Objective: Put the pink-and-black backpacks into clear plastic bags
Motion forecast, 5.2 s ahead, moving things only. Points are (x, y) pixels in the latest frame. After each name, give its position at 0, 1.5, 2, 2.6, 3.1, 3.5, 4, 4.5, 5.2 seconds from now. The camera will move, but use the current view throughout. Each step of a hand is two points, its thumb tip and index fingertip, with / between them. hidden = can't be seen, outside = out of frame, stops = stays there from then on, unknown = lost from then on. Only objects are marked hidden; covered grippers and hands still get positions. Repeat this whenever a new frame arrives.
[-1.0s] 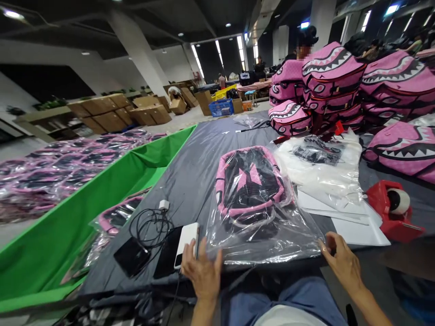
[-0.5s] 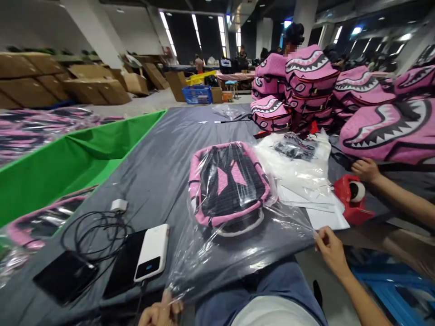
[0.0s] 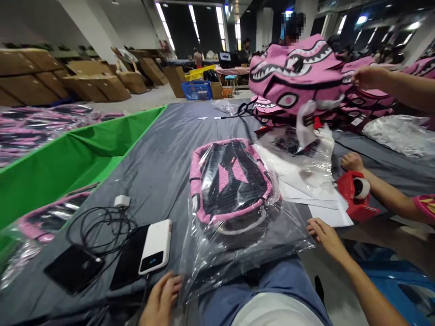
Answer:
left hand: (174, 278)/(178, 275) (163, 277)/(176, 262) (202, 230)/(193, 220) (239, 227)/(234, 230) (235, 216)/(233, 223) (235, 216)/(232, 222) (236, 217)/(232, 222) (237, 217)/(230, 222) (233, 216)/(233, 223)
right hand: (311, 224)/(310, 229) (314, 210)/(305, 213) (299, 195)/(295, 199) (301, 195)/(296, 199) (300, 194)/(294, 199) (340, 195)/(340, 198) (367, 201)/(367, 209) (354, 212)/(364, 227) (253, 209)/(256, 207)

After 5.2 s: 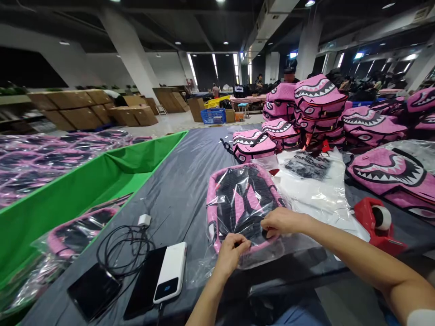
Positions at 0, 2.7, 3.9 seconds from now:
left hand: (248, 241)/(248, 249) (230, 247)/(225, 252) (234, 247)/(227, 252)
right hand: (268, 235)/(271, 232) (364, 242)/(374, 259) (232, 239)/(235, 238)

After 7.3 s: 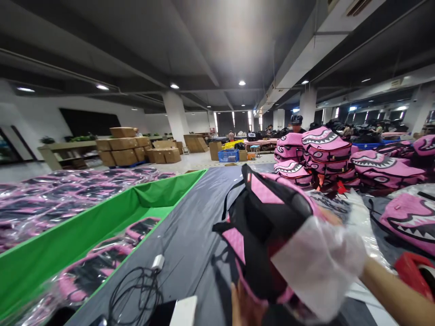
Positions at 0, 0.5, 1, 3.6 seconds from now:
pink-and-black shark backpack: (268, 220) (281, 308) (271, 277) (264, 248)
white translucent sleeve: (301, 266) outside hidden hidden

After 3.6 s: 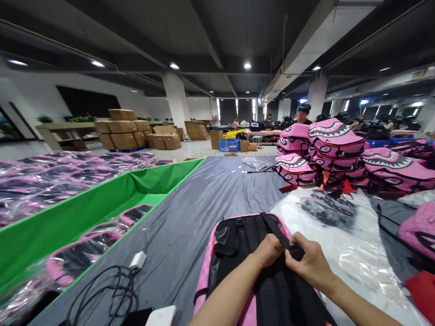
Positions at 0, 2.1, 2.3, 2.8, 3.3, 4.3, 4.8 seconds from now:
pink-and-black shark backpack: (255, 276) (255, 265) (256, 276) (260, 297) (259, 289) (251, 255) (255, 309)
left hand: (290, 243)/(288, 247) (238, 223)/(239, 225) (238, 243)/(238, 232) (245, 247)/(239, 241) (263, 256)/(254, 234) (244, 237)/(249, 225) outside
right hand: (289, 251)/(294, 252) (256, 232)/(257, 221) (263, 242)/(258, 229) (257, 251)/(259, 236) (266, 233)/(257, 223) (246, 282)/(244, 269) (247, 294)/(240, 275)

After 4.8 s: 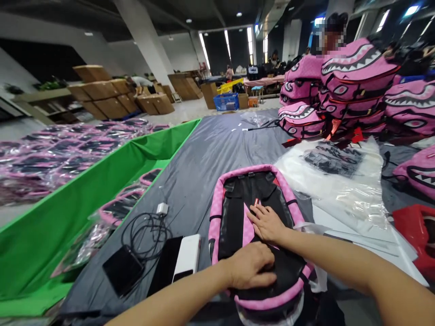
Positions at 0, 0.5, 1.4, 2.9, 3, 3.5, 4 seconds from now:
pink-and-black shark backpack: (258, 234) (257, 227) (267, 239) (265, 213) (266, 216) (273, 243) (273, 243)
clear plastic bag: hidden hidden hidden hidden (326, 163) (268, 207) (278, 219)
left hand: (273, 271)/(270, 270) (268, 251)/(270, 242) (268, 257)/(268, 238) (272, 216)/(271, 198) (273, 216)/(272, 198) (244, 226)/(244, 236) (240, 212)/(244, 203)
right hand: (252, 225)/(246, 214) (259, 290)/(259, 285) (263, 268)/(265, 265) unknown

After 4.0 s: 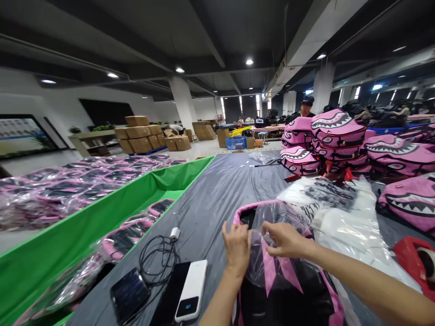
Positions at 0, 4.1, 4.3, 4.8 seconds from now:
clear plastic bag: (280, 240) (255, 245) stops
white translucent sleeve: (297, 245) (297, 245) (351, 287) (327, 315)
red hang tag: hidden (306, 323) outside outside
right hand: (267, 244)/(265, 235) (355, 280)/(343, 256) (322, 309)/(312, 287) outside

